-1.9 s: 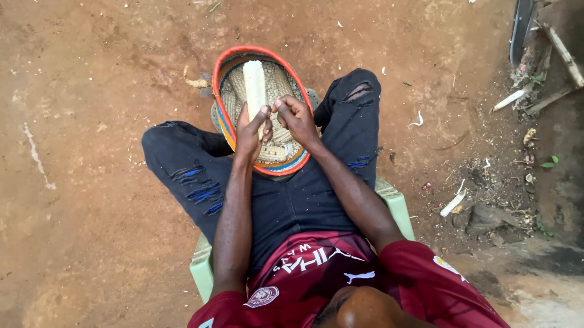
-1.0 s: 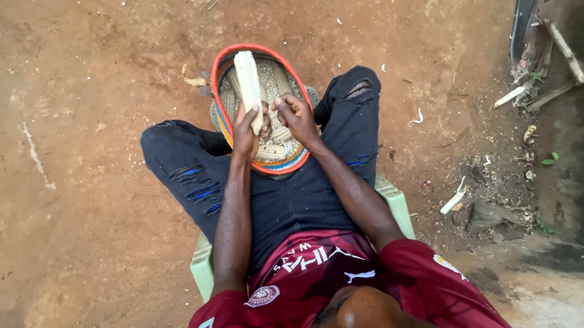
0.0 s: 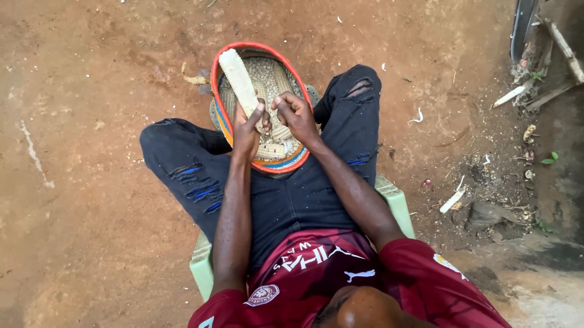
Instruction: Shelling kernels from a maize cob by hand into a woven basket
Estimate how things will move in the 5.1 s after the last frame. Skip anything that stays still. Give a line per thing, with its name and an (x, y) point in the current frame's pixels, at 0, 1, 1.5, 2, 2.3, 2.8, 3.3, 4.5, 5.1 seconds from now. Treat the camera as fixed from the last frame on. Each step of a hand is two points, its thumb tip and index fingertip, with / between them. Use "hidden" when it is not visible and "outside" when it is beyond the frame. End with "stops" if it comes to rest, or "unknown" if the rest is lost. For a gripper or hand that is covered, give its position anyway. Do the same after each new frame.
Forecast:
pale white maize cob: (244, 87) (246, 88) (249, 87) (250, 87) (249, 89) (256, 88) (254, 87) (251, 87) (245, 87)
left hand: (263, 105)/(256, 97) (263, 107)/(251, 92) (268, 120)/(256, 94) (271, 111)/(258, 96) (267, 110)/(256, 96) (268, 113)/(255, 90) (269, 119)/(260, 95) (252, 103)/(258, 96) (255, 101)/(253, 98)

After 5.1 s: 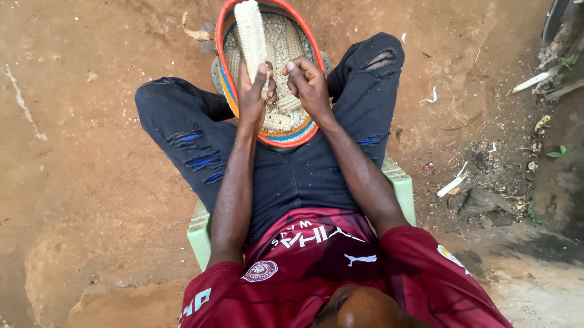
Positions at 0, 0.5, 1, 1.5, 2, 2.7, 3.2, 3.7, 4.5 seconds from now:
pale white maize cob: (255, 47) (266, 59) (283, 79) (274, 101) (276, 101) (278, 90) (265, 83) (268, 87) (263, 86)
left hand: (265, 65)/(262, 61) (280, 72)/(266, 52) (257, 67)/(254, 46) (257, 72)/(269, 67) (259, 71)/(275, 66) (258, 48)/(276, 52) (239, 46)/(257, 53) (274, 55)/(262, 53) (255, 47)/(249, 48)
right hand: (289, 65)/(284, 75) (269, 62)/(268, 37) (286, 48)/(273, 40) (273, 68)/(261, 60) (270, 72)/(258, 61) (281, 59)/(265, 45) (266, 74)/(260, 85) (272, 72)/(263, 93) (273, 67)/(261, 79)

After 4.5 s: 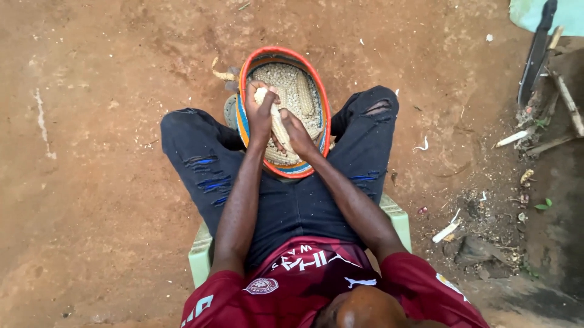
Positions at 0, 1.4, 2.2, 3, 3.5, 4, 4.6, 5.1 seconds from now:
pale white maize cob: (276, 120) (262, 117) (263, 116) (259, 116) (258, 115) (266, 118) (271, 125) (277, 130)
left hand: (272, 88)/(267, 88) (253, 83)/(248, 85) (242, 81)/(244, 84) (227, 83)/(239, 80) (237, 85)/(249, 82) (249, 84)/(262, 86) (257, 88)/(269, 93) (265, 95)/(275, 99)
right hand: (285, 105)/(273, 115) (280, 124)/(269, 122) (280, 125)/(269, 126) (280, 128)/(267, 127) (267, 133)/(272, 142) (272, 126)/(278, 138) (275, 118)/(278, 130) (274, 112)/(275, 124)

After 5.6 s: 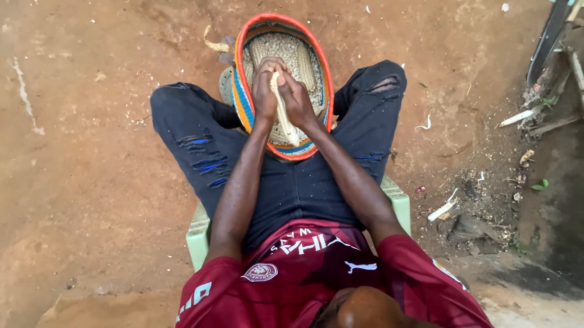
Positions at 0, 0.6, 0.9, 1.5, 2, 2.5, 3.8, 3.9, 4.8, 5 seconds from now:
left hand: (270, 71)/(280, 77) (275, 74)/(283, 76) (278, 78)/(282, 77) (273, 73)/(283, 77) (278, 71)/(283, 78) (275, 69)/(283, 78) (271, 63)/(280, 75) (269, 62)/(280, 76) (285, 64)/(291, 73) (267, 57)/(279, 68)
right hand: (280, 79)/(270, 69) (284, 75)/(272, 79) (290, 76)/(281, 84) (289, 75)/(276, 70) (283, 80)/(273, 69) (285, 79)/(277, 71) (279, 82)/(271, 73) (282, 82)/(268, 78) (294, 78)/(286, 67) (283, 86)/(271, 83)

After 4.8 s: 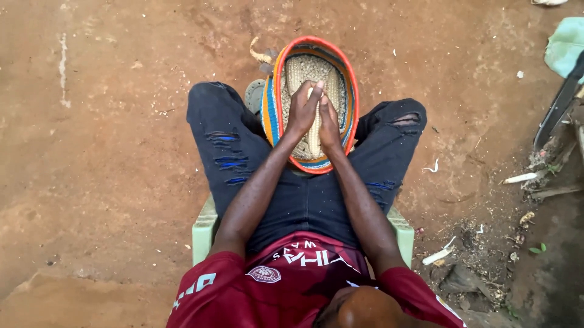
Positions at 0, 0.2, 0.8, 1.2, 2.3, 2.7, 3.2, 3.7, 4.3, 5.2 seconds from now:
pale white maize cob: (314, 122) (309, 115) (311, 116) (304, 108) (303, 105) (304, 105) (309, 96) (302, 88) stops
left hand: (322, 84)/(325, 92) (307, 75)/(315, 86) (307, 78)/(313, 89) (295, 71)/(304, 80) (308, 76)/(304, 76) (310, 76)/(305, 77) (305, 76)/(310, 82) (294, 73)/(303, 78) (292, 71)/(301, 70) (298, 73)/(302, 73)
right hand: (326, 98)/(319, 87) (315, 103)/(303, 99) (322, 96)/(305, 103) (309, 107)/(302, 109) (310, 111)/(304, 121) (318, 106)/(310, 121) (317, 104)/(305, 115) (307, 112)/(302, 111) (307, 114)/(303, 106) (313, 107)/(310, 119)

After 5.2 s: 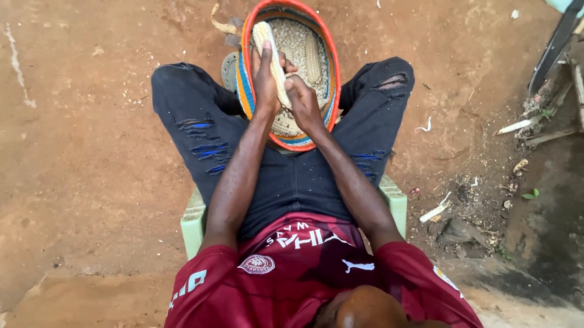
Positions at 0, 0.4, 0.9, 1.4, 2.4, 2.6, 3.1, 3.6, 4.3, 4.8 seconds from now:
pale white maize cob: (275, 66) (278, 70) (287, 78) (289, 91) (293, 100) stops
left hand: (267, 44)/(272, 44) (263, 47)/(281, 45) (272, 51)/(298, 63) (275, 50)/(292, 56) (285, 61)/(305, 61) (284, 63)/(299, 67) (282, 62)/(303, 58) (279, 60)/(298, 60) (277, 61)/(292, 67) (275, 60)/(289, 67)
right hand: (288, 82)/(288, 95) (291, 80)/(288, 93) (297, 77)/(291, 60) (291, 77)/(287, 87) (294, 65)/(283, 57) (302, 64)/(286, 59) (302, 61)/(283, 61) (291, 69)/(282, 61) (290, 72)/(281, 60) (292, 72)/(281, 72)

